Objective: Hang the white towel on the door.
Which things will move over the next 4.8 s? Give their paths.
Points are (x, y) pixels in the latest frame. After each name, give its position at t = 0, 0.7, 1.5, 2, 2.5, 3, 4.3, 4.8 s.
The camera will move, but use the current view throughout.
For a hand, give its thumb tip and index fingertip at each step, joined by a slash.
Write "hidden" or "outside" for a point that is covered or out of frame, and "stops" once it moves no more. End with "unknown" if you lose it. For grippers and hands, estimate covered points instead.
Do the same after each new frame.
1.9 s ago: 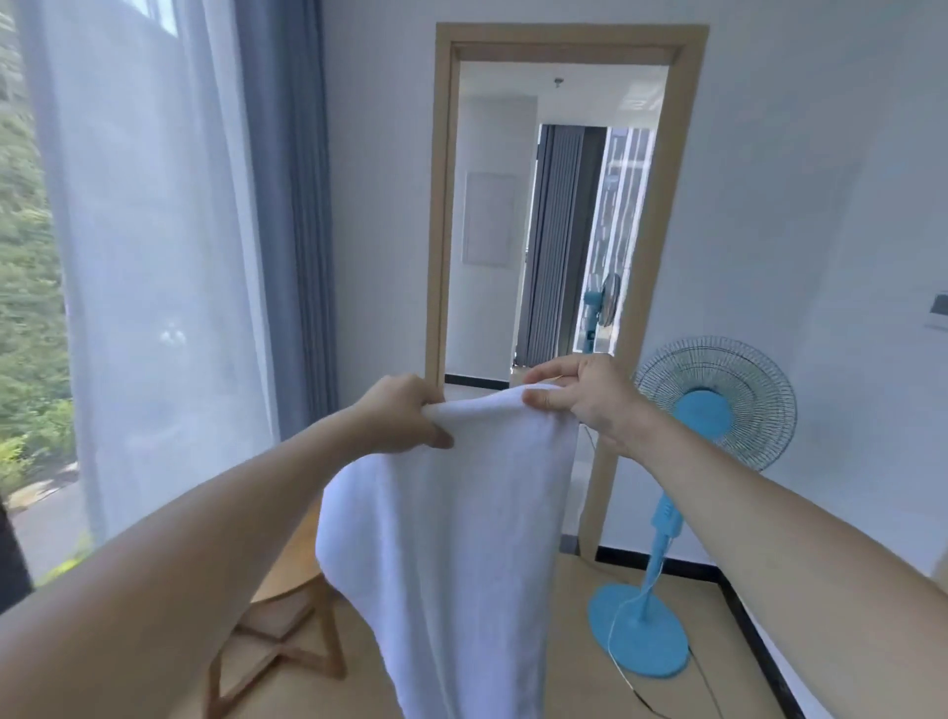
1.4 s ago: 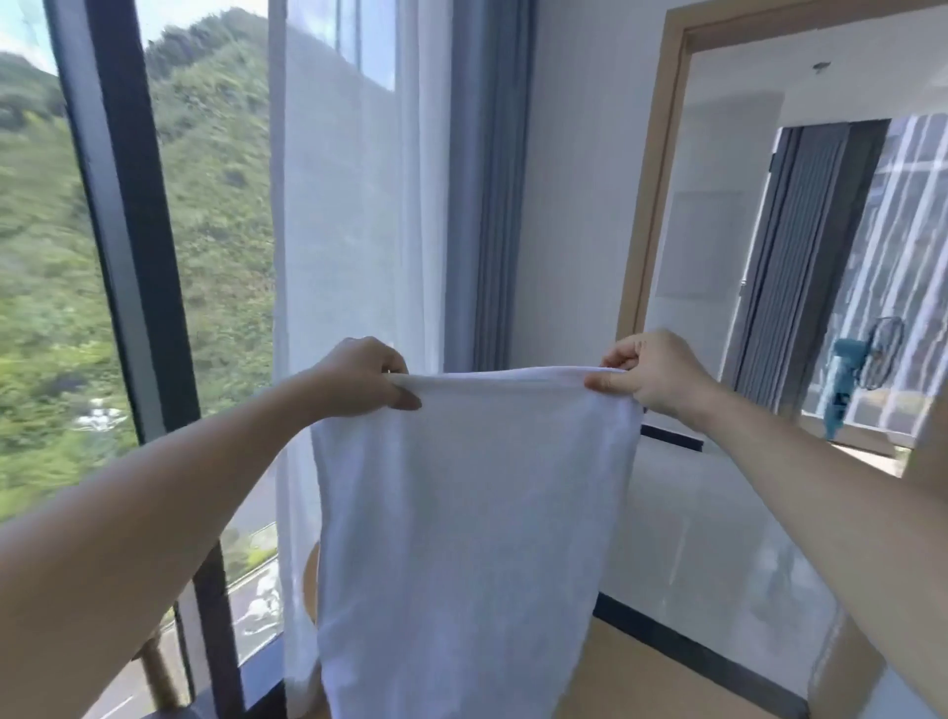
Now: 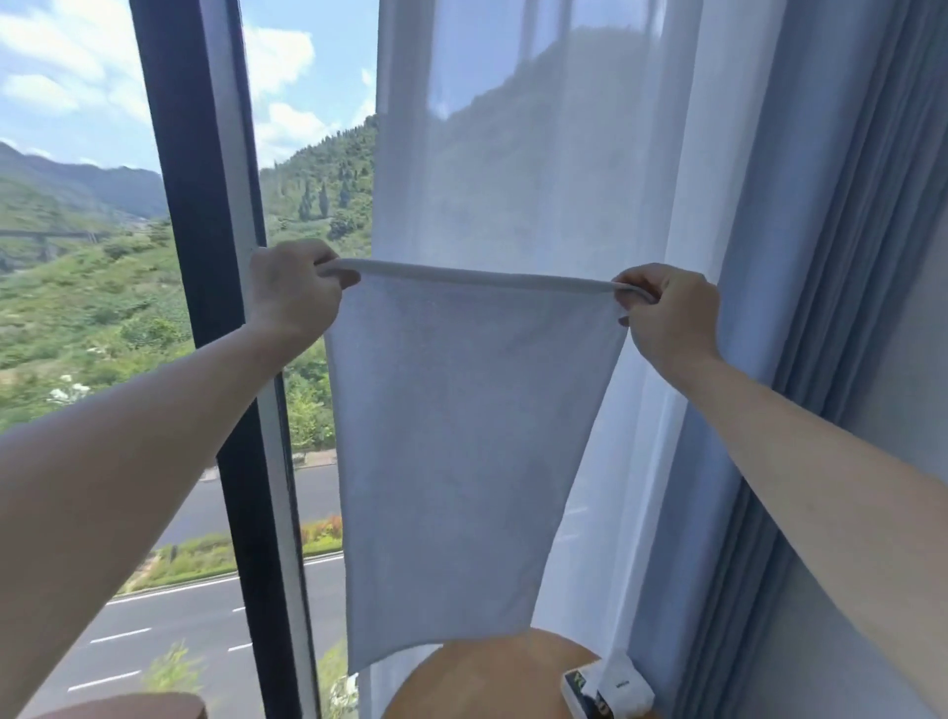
white towel: (459, 452) outside outside outside outside outside outside hidden
left hand: (347, 268)/(342, 285) outside outside outside outside outside outside unknown
right hand: (629, 293)/(610, 289) outside outside outside outside outside outside unknown

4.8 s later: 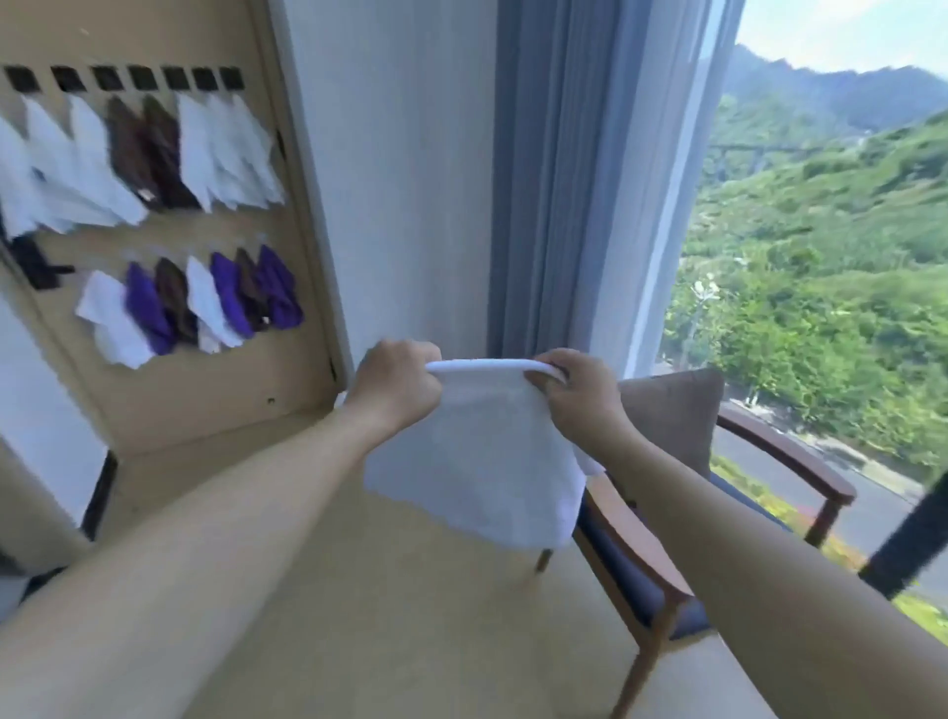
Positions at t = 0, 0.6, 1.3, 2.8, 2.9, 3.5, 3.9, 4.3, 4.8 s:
white towel: (481, 445) (248, 196) (138, 122) (41, 49) (37, 46) outside outside outside outside
left hand: (413, 380)/(416, 383) (148, 143)/(153, 129) (80, 44)/(53, 59) outside outside outside outside outside outside
right hand: (535, 369)/(530, 379) (298, 133)/(291, 140) (196, 72)/(185, 74) (64, 13)/(54, 13) (58, 6)/(46, 5) outside outside outside outside

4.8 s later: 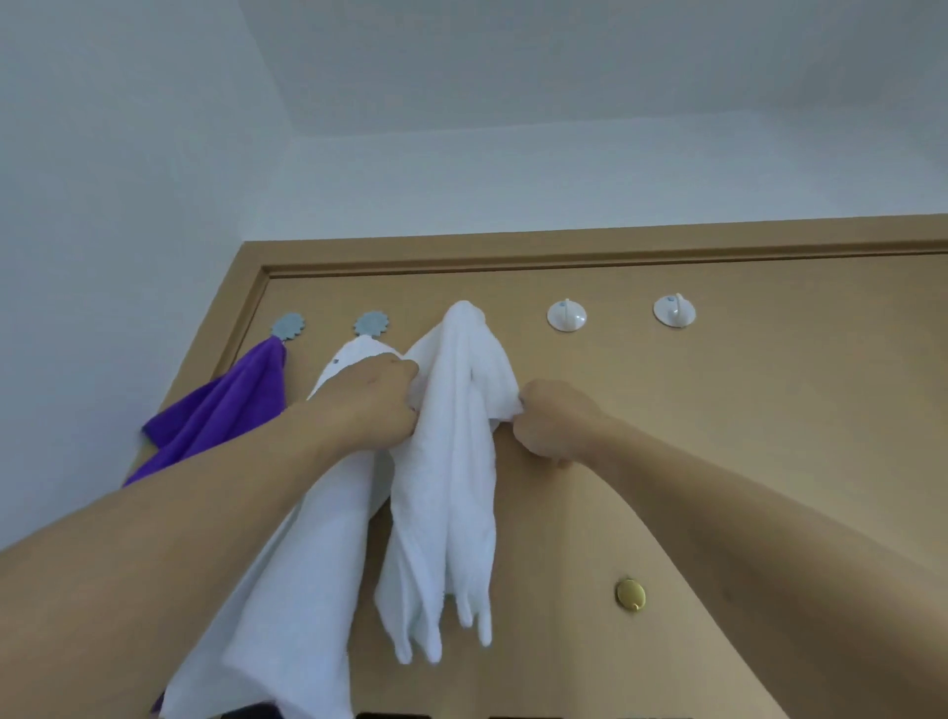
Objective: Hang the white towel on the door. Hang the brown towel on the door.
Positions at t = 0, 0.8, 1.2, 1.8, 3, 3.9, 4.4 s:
white towel: (449, 467) (478, 408) (478, 408) hidden hidden hidden hidden
left hand: (407, 406)/(397, 409) outside unknown
right hand: (529, 417)/(526, 428) outside unknown

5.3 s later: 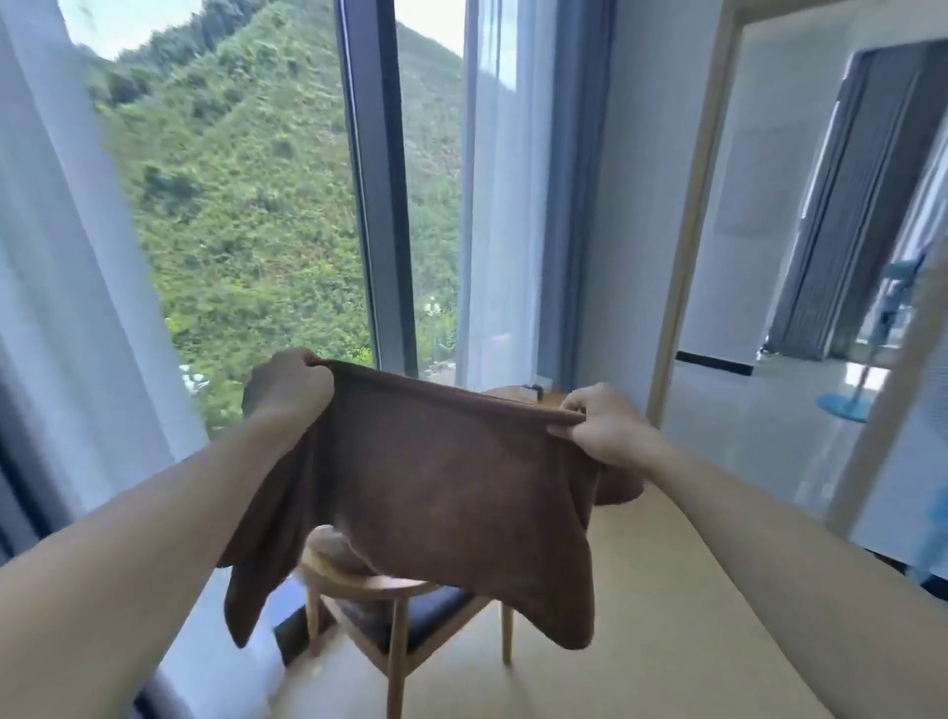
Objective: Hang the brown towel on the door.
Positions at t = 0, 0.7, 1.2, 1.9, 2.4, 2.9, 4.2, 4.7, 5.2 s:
brown towel: (444, 489) (867, 508) (754, 411) (795, 370) (713, 329) (591, 300) (543, 267) (578, 338) (599, 361)
left hand: (313, 380)/(324, 368) (827, 389)/(840, 406) (822, 341)/(823, 341) (776, 288)/(784, 294) (700, 275)/(685, 284) (556, 240)/(550, 244) (493, 246)/(496, 250) (549, 358)/(556, 360) (552, 363)/(559, 366)
right hand: (548, 425)/(556, 433) (839, 400)/(856, 401) (854, 327)/(865, 330) (792, 325)/(793, 327) (703, 279)/(700, 287) (614, 277)/(616, 280) (547, 246)/(546, 246) (602, 336)/(601, 334) (610, 345)/(609, 345)

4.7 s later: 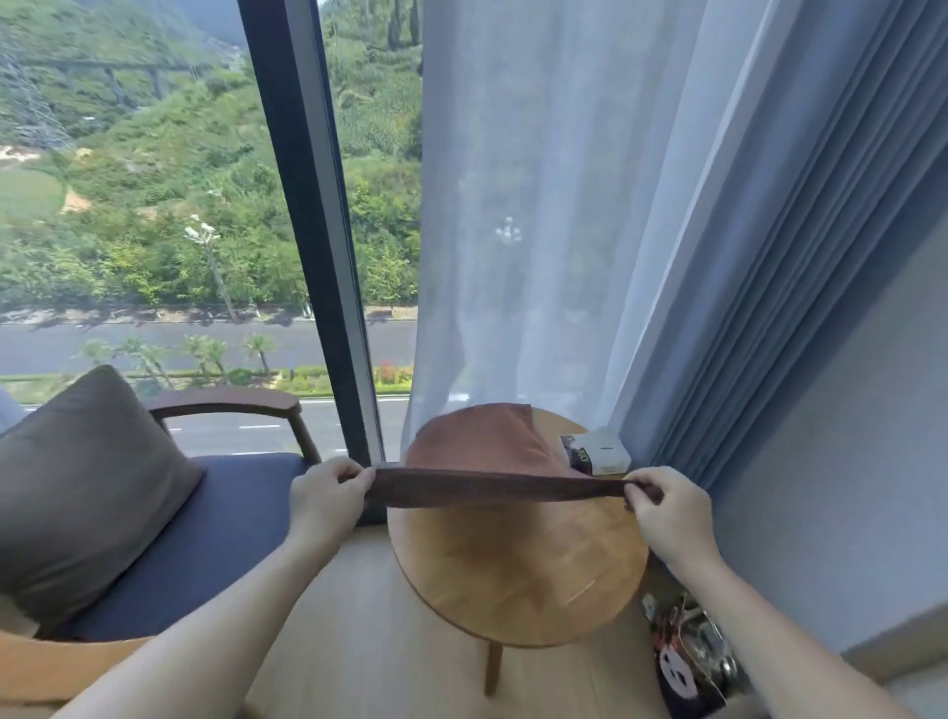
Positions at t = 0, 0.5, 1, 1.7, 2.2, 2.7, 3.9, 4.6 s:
brown towel: (486, 467) (501, 557) (520, 342) (531, 321) (490, 531) (506, 517) (474, 516) (452, 544)
left hand: (368, 468)/(375, 486) (383, 481)/(387, 498) (421, 209)/(420, 228) (403, 275)/(405, 294) (402, 485)/(401, 505) (409, 464)/(410, 479) (419, 582)/(411, 605) (359, 628)/(355, 629)
right hand: (628, 489)/(621, 486) (639, 524)/(632, 524) (638, 246)/(628, 248) (681, 313)/(669, 312) (658, 530)/(651, 533) (599, 470)/(598, 471) (560, 556)/(568, 562) (549, 584)/(556, 581)

